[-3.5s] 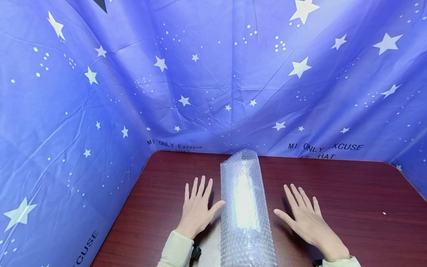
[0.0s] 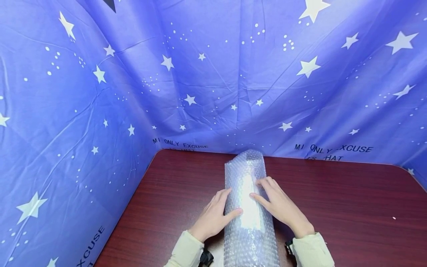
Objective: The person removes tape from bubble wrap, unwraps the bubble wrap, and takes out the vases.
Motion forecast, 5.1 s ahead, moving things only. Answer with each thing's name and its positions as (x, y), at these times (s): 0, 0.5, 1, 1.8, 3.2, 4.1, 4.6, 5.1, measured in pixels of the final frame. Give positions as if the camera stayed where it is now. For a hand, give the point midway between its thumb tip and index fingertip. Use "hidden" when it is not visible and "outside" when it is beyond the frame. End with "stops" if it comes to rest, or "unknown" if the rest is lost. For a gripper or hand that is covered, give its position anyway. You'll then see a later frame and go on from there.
right hand: (258, 190) (266, 193) (267, 193) (260, 194) (249, 197) (242, 202) (234, 213) (231, 218)

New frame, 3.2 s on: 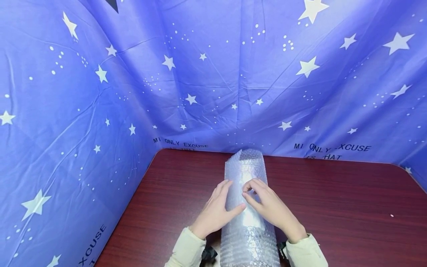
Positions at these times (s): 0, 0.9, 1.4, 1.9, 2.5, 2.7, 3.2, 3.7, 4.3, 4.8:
left hand: (244, 192) (232, 189) (227, 186) (224, 185) (223, 184) (223, 184) (223, 184) (222, 184) (218, 183) (214, 182)
right hand: (249, 195) (243, 200) (235, 211) (232, 216) (232, 220) (234, 220) (240, 217) (250, 214) (261, 211) (271, 206)

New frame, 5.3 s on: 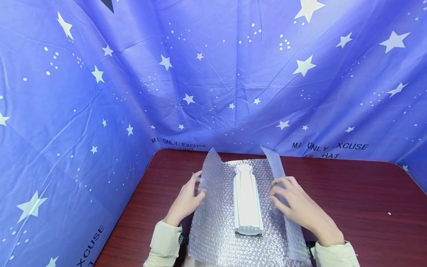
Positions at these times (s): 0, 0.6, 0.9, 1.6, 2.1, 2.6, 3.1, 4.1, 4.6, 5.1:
bubble wrap sheet: (246, 211) (246, 212) (247, 212) (249, 212) (251, 211) (252, 211) stops
left hand: (210, 181) (207, 182) (205, 182) (200, 184) (199, 186) (197, 187) (196, 188) (187, 182) (193, 179) (202, 179)
right hand: (279, 200) (291, 196) (295, 196) (305, 199) (311, 202) (316, 203) (320, 204) (331, 196) (323, 190) (304, 185)

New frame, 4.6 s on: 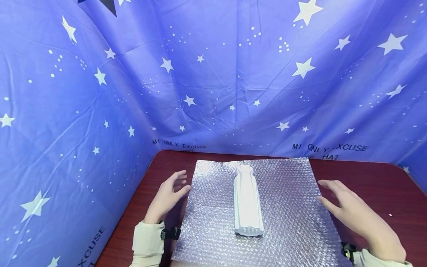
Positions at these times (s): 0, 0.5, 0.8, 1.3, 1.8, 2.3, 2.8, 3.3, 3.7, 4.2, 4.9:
left hand: (193, 180) (203, 180) (210, 180) (220, 183) (227, 186) (235, 190) (241, 195) (244, 197) stops
right hand: (323, 191) (304, 186) (296, 184) (284, 184) (274, 188) (264, 191) (260, 193) (259, 193) unknown

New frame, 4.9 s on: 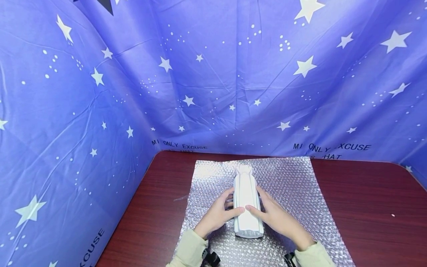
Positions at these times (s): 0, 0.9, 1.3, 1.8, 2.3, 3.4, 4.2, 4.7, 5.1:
white ribbed vase: (247, 202) (247, 202) (247, 201) (246, 199) (244, 195) (243, 191) (242, 187) (235, 182) (225, 177)
left hand: (245, 198) (245, 200) (245, 200) (244, 198) (242, 196) (240, 194) (239, 190) (233, 186) (224, 182)
right hand: (259, 195) (258, 196) (258, 195) (258, 193) (255, 193) (256, 194) (254, 191) (247, 186) (237, 182)

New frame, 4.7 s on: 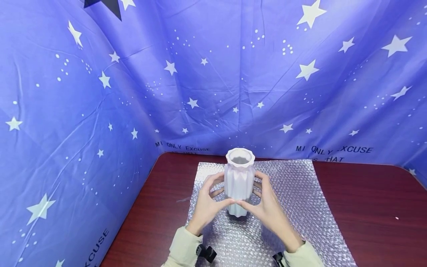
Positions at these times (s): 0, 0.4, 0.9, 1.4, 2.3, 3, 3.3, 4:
white ribbed vase: (239, 183) (229, 178) (217, 174) (206, 169) (188, 165) (183, 166) (182, 167) (178, 168)
left hand: (236, 187) (227, 183) (215, 178) (204, 175) (186, 171) (182, 172) (181, 173) (177, 174)
right hand: (251, 188) (240, 183) (227, 178) (217, 174) (198, 168) (194, 168) (193, 169) (189, 169)

